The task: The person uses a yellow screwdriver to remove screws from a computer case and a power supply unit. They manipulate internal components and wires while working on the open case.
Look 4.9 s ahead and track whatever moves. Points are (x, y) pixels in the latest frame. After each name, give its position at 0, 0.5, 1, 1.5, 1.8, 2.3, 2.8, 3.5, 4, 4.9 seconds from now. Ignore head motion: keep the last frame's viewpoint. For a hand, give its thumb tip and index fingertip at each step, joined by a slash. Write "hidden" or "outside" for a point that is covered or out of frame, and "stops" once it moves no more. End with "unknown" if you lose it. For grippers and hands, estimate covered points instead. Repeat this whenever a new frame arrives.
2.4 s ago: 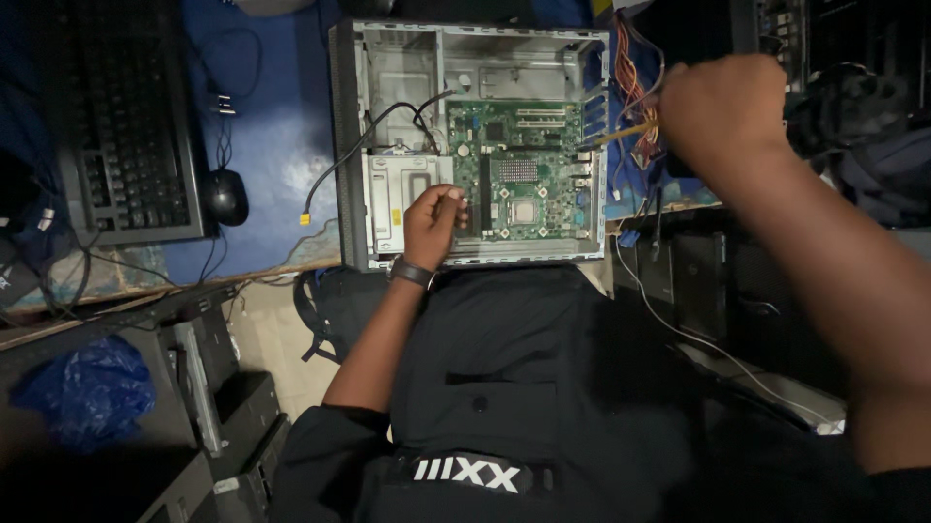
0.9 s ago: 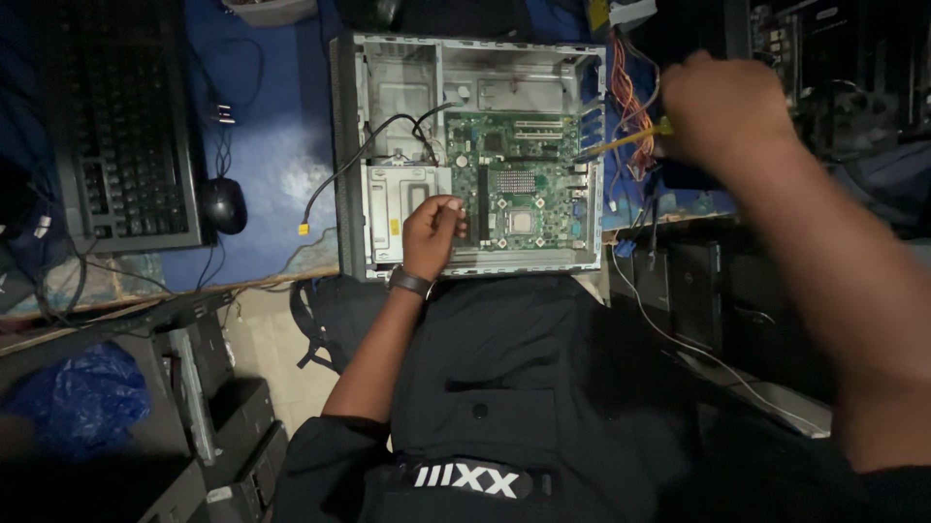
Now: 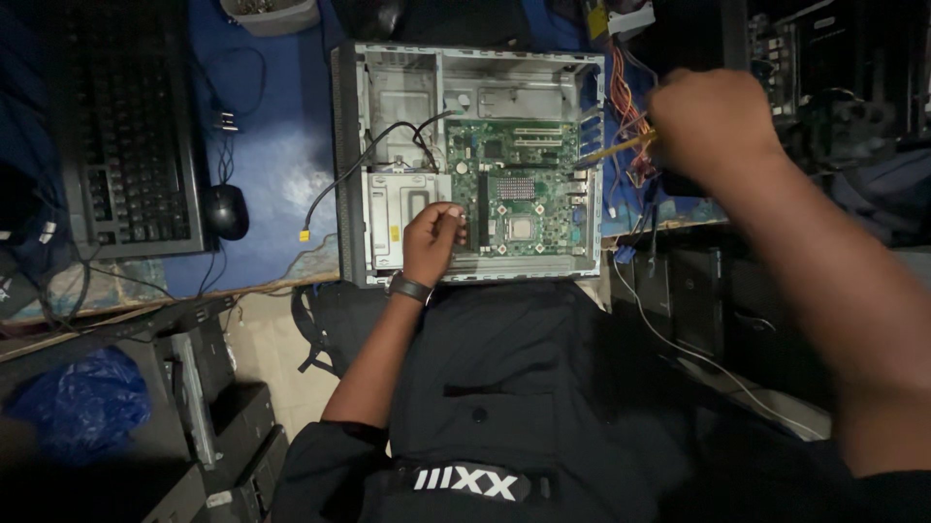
long yellow screwdriver: (631, 142) (624, 148) (641, 153) (645, 192) (645, 247) (690, 251) (686, 255) (646, 244) (637, 218) (608, 171)
open computer case with green motherboard: (470, 164) (470, 164) (470, 164) (470, 164) (481, 169) (489, 170) (504, 171) (462, 201) (395, 209) (327, 195)
left hand: (458, 208)/(464, 206) (460, 209)/(465, 206) (462, 214)/(465, 210) (505, 233)/(506, 227) (583, 259)/(582, 246) (622, 289)/(620, 271) (655, 291)/(629, 279) (561, 320)/(537, 332) (434, 340)/(423, 335) (297, 308)/(297, 297)
right hand: (657, 151)/(678, 124) (661, 163)/(681, 145) (683, 167)/(699, 153) (697, 242)/(696, 246) (688, 285)/(682, 308) (728, 286)/(724, 309) (730, 292)/(718, 309) (686, 282)/(682, 298) (662, 260)/(659, 262) (619, 214)/(632, 202)

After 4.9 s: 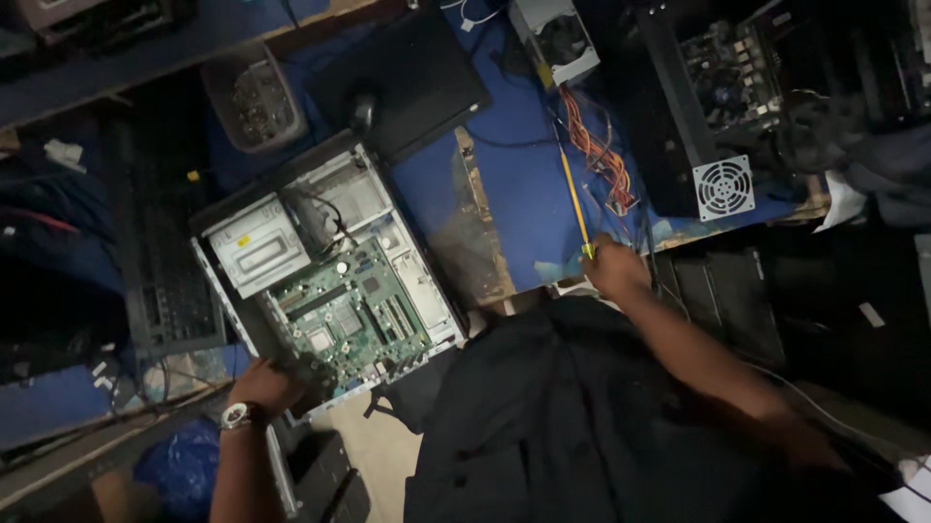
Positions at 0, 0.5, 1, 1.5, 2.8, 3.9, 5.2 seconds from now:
long yellow screwdriver: (577, 212) (588, 204) (592, 191) stops
silver power supply with yellow label and wires: (554, 38) (554, 38) (555, 27) (545, 34) (540, 234) (554, 255) (533, 248)
left hand: (305, 386)/(306, 375) (431, 248)/(421, 239) (601, 22)/outside (612, 28)/(631, 19) (584, 252)/(596, 190) (545, 272)/(549, 230) (512, 245)/(524, 215)
right hand: (582, 258)/(596, 243) (607, 253)/(626, 233) (710, 291)/(705, 289) (752, 307)/(739, 306) (589, 239)/(598, 196) (617, 215)/(594, 261) (620, 241)/(620, 246)

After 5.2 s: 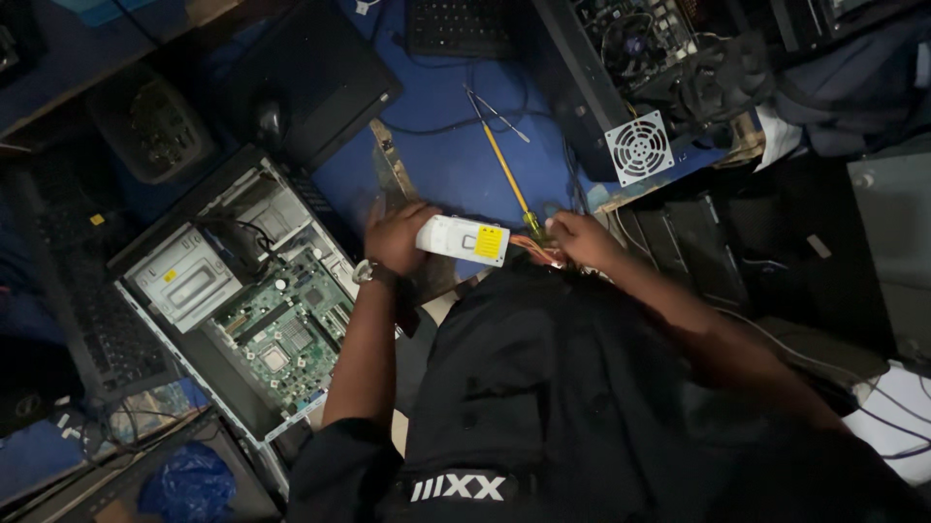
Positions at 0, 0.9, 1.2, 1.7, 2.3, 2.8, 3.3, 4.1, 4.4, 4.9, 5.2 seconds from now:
long yellow screwdriver: (509, 177) (512, 165) (523, 162) (629, 240) (769, 279) (787, 276) (764, 302) (777, 343) (750, 321) (773, 321) (686, 287)
silver power supply with yellow label and wires: (461, 238) (459, 242) (456, 253) (476, 224) (482, 209) stops
left hand: (430, 243)/(437, 210) (417, 251)/(429, 217) (416, 267)/(422, 228) (444, 249)/(438, 205) (472, 232)/(471, 182) (522, 247)/(522, 177) (710, 203)/(711, 189) (721, 164)/(723, 155) (709, 207)/(713, 197) (569, 247)/(569, 237) (493, 237)/(495, 228)
right hand: (535, 223)/(540, 227) (526, 209)/(535, 203) (542, 211)/(545, 194) (674, 275)/(679, 258) (846, 279)/(846, 268) (849, 289)/(854, 265) (831, 334)/(842, 326) (829, 364)/(830, 353) (843, 366)/(827, 343) (857, 359)/(848, 353) (775, 339)/(754, 320)

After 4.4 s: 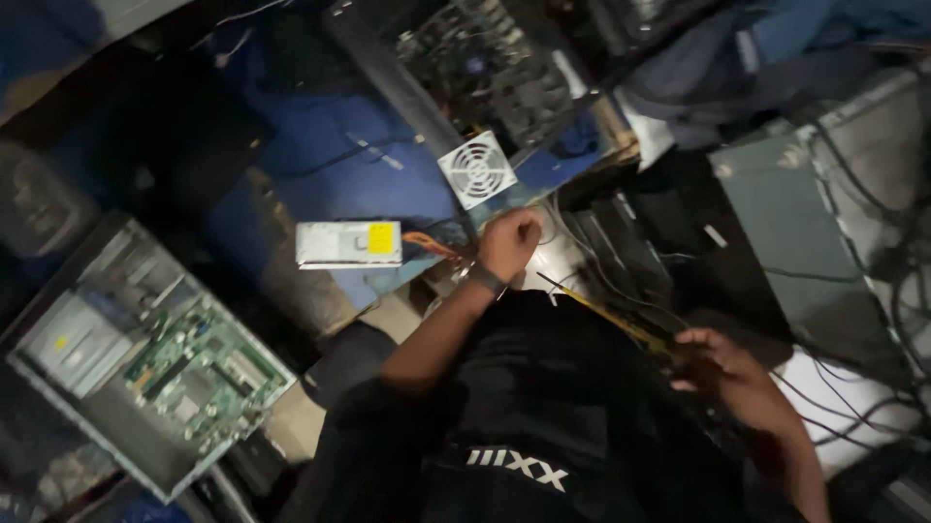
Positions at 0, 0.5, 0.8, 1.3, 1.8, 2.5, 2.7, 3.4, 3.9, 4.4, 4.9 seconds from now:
long yellow screwdriver: (626, 325) (634, 328) (518, 311) (413, 338) (381, 356) (373, 357) (367, 358) (376, 354) (416, 337) (480, 324) (474, 324)
left hand: (538, 224)/(541, 213) (408, 279)/(409, 268) (321, 280)/(323, 270) (242, 312)/(239, 306) (236, 323)/(231, 316) (245, 325)/(249, 315) (237, 326)/(243, 317) (247, 324)/(253, 317) (292, 293)/(279, 265) (343, 279)/(336, 228) (344, 278)/(335, 232)
right hand: (693, 369)/(681, 345) (694, 363)/(696, 355) (584, 357)/(577, 336) (468, 380)/(469, 359) (435, 398)/(434, 378) (417, 400)/(423, 373) (416, 400)/(417, 373) (424, 386)/(424, 372) (463, 376)/(459, 363) (523, 384)/(519, 375) (516, 383)/(516, 371)

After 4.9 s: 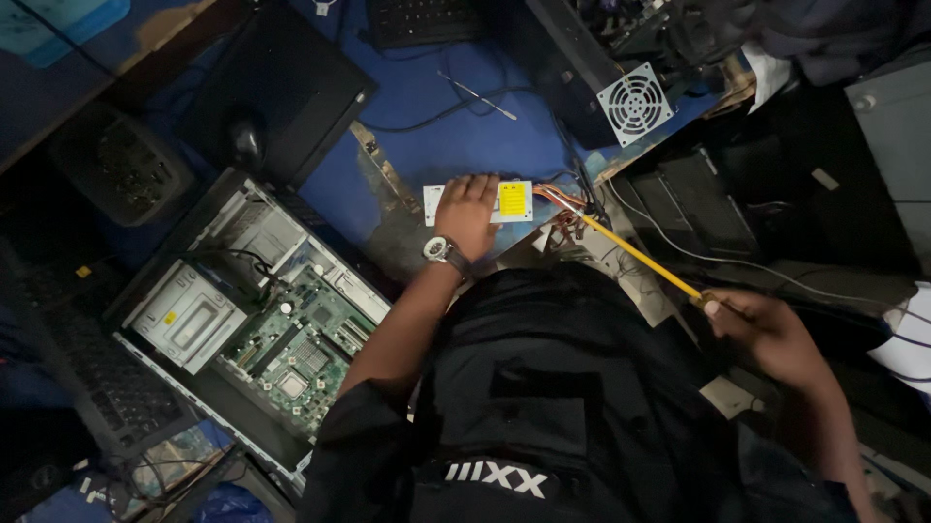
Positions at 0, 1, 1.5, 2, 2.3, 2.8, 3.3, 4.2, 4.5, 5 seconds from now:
long yellow screwdriver: (649, 261) (637, 261) (635, 256) (620, 237) (585, 238) (520, 238) (519, 235) (524, 247) (529, 242) (526, 240)
left hand: (497, 225)/(494, 175) (493, 225)/(489, 176) (492, 224)/(488, 174) (479, 223)/(486, 177) (481, 223)/(484, 179) (484, 228)/(483, 184) stops
right hand: (716, 314)/(703, 305) (695, 302)/(703, 277) (692, 296)/(699, 281) (680, 279)/(732, 278) (644, 257)/(640, 235) (571, 247)/(573, 230) (578, 239)/(586, 226) (557, 243)/(588, 245) (583, 245)/(570, 225) (580, 233)/(563, 218)

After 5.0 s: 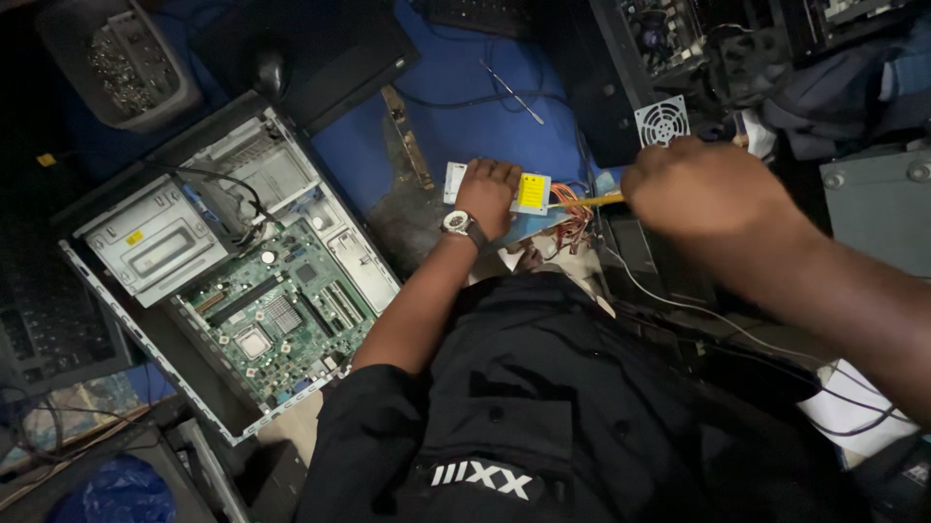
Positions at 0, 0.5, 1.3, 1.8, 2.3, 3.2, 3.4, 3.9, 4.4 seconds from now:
long yellow screwdriver: (604, 199) (609, 197) (598, 199) (593, 200) (612, 197) (600, 203) (602, 201) (609, 210) (617, 216)
right hand: (663, 198)/(647, 182) (667, 205)/(664, 194) (633, 223)/(648, 185) (651, 206)/(642, 188) (677, 201)/(669, 170) (628, 206)/(671, 185) (653, 202)/(649, 188) (660, 224)/(659, 211) (662, 248)/(675, 246)

